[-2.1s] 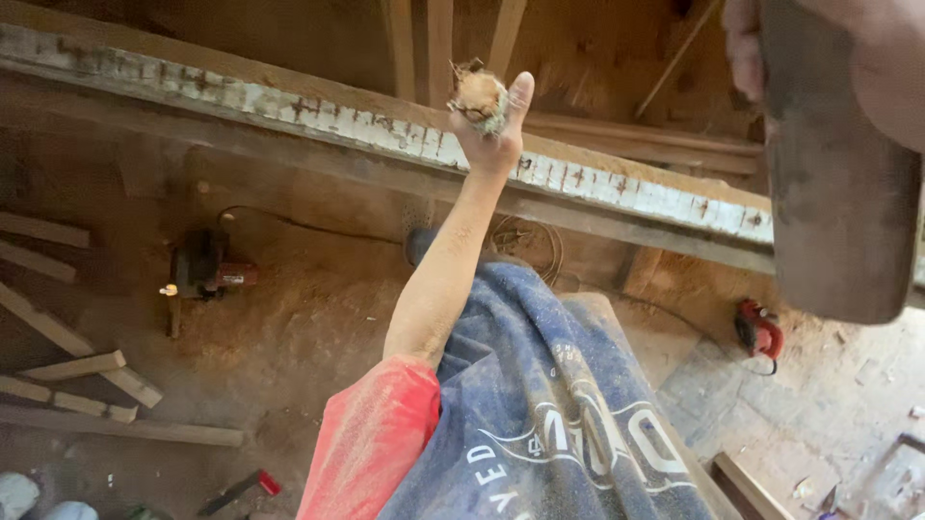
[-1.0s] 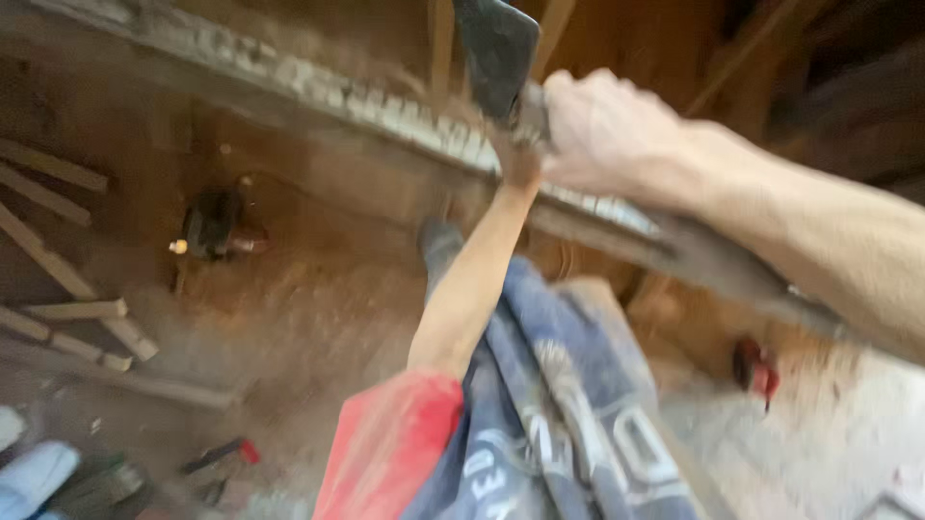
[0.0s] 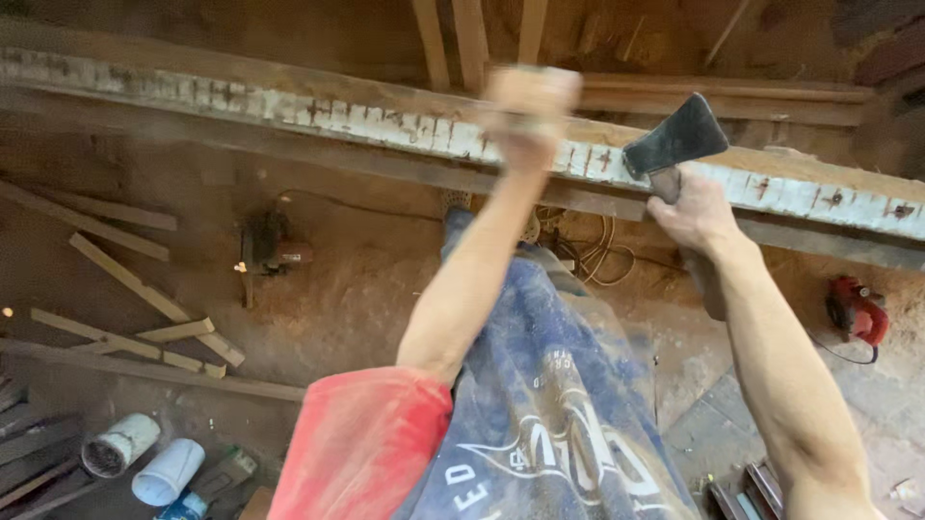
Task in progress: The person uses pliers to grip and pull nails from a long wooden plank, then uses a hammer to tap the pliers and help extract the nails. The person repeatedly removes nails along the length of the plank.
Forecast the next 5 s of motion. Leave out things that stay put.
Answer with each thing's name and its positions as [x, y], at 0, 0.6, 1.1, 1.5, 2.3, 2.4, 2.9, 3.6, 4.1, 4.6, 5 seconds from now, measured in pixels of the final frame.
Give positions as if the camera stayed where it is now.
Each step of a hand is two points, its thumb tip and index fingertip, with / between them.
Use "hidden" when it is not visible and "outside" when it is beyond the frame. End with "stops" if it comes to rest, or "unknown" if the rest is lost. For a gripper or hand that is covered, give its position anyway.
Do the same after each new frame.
chisel with frayed wooden handle: [528, 107] [507, 164] [532, 159] [518, 177] [481, 79] [484, 62] [564, 226] [615, 165] [680, 193] [679, 182] [677, 170]
hatchet with wooden handle: [676, 195] [685, 195] [686, 198] [684, 201] [685, 205] [680, 204] [681, 203] [690, 213] [758, 276] [811, 312] [769, 271]
left hand: [542, 79]/[541, 108] [554, 143]/[543, 117] [562, 146]/[549, 135] [542, 165]/[548, 137] [506, 89]/[488, 66] [530, 85]/[501, 64] [583, 231]/[616, 174] [661, 200]/[625, 156] [727, 211]/[717, 182] [729, 192]/[715, 170] [736, 176]/[717, 163]
right hand: [655, 200]/[671, 183] [660, 195]/[682, 182] [661, 195]/[685, 187] [659, 198]/[686, 195] [663, 201]/[685, 203] [660, 200]/[683, 202] [660, 199]/[681, 202] [681, 205]/[674, 200] [742, 262]/[747, 248] [789, 299]/[808, 280] [749, 272]/[777, 248]

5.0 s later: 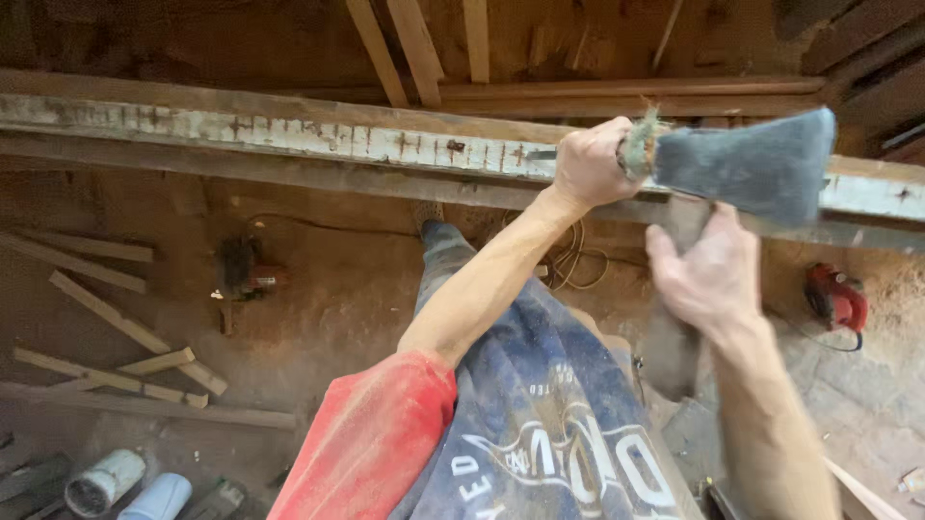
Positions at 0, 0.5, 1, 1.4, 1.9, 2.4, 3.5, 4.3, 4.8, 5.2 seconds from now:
chisel with frayed wooden handle: [601, 152] [600, 158] [632, 194] [456, 76] [468, 68] [481, 73] [483, 79] [500, 94] [515, 107] [469, 127]
hatchet with wooden handle: [691, 231] [704, 248] [753, 270] [744, 235] [656, 70] outside outside [506, 92] [637, 210] [636, 207]
left hand: [653, 150]/[635, 140] [658, 152]/[631, 142] [667, 202]/[666, 179] [489, 33]/[490, 54] [517, 35]/[508, 65] [530, 43]/[518, 74] [515, 68]/[510, 69] [485, 71]/[493, 64] [560, 94]/[559, 119] [455, 67]/[449, 87]
right hand: [672, 234]/[697, 210] [684, 236]/[714, 214] [713, 255]/[731, 238] [703, 227]/[724, 206] [595, 82]/[627, 17] outside outside [473, 114]/[491, 87] [609, 195]/[621, 199] [612, 197]/[617, 201]

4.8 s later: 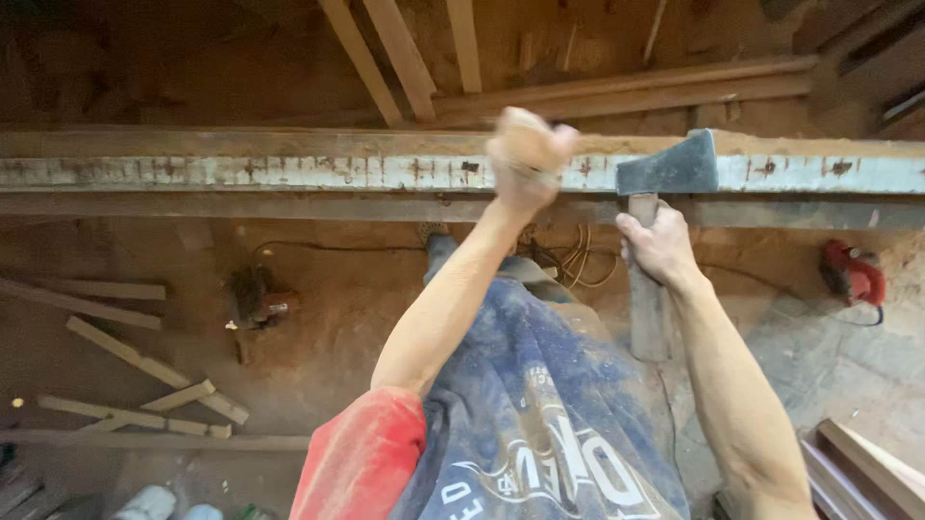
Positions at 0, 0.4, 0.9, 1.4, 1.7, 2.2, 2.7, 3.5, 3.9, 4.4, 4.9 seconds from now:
chisel with frayed wooden handle: [526, 153] [472, 163] [533, 243] [526, 237] [543, 239] [620, 232] [633, 173] [635, 154] [624, 163] [619, 153] [632, 222]
hatchet with wooden handle: [645, 224] [642, 220] [644, 226] [668, 234] [668, 239] [685, 248] [736, 255] [798, 244] [760, 265] [772, 252] [693, 240]
left hand: [570, 139]/[570, 160] [453, 107]/[449, 126] [557, 247]/[584, 208] [547, 234]/[569, 212] [556, 227]/[577, 190] [654, 258]/[655, 218] [670, 192]/[668, 149] [684, 150]/[664, 134] [669, 154]/[658, 144] [664, 158]/[653, 149] [667, 220]/[655, 198]
right hand: [616, 213]/[627, 214] [618, 214]/[623, 215] [619, 218]/[625, 220] [643, 228]/[648, 229] [644, 228]/[649, 231] [662, 233]/[658, 233] [709, 245]/[715, 243] [699, 230]/[708, 227] [747, 246]/[759, 237] [734, 248]/[740, 240] [665, 233]/[680, 224]

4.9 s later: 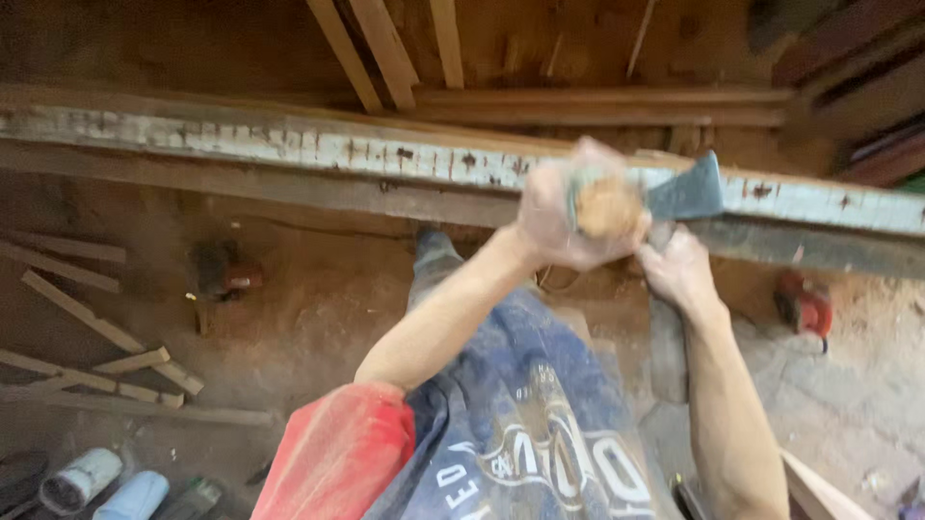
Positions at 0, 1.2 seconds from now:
chisel with frayed wooden handle: [593, 205] [501, 113]
hatchet with wooden handle: [665, 257] [694, 49]
left hand: [624, 206]/[615, 183] [551, 92]/[534, 108]
right hand: [639, 247]/[654, 242] [626, 51]/outside

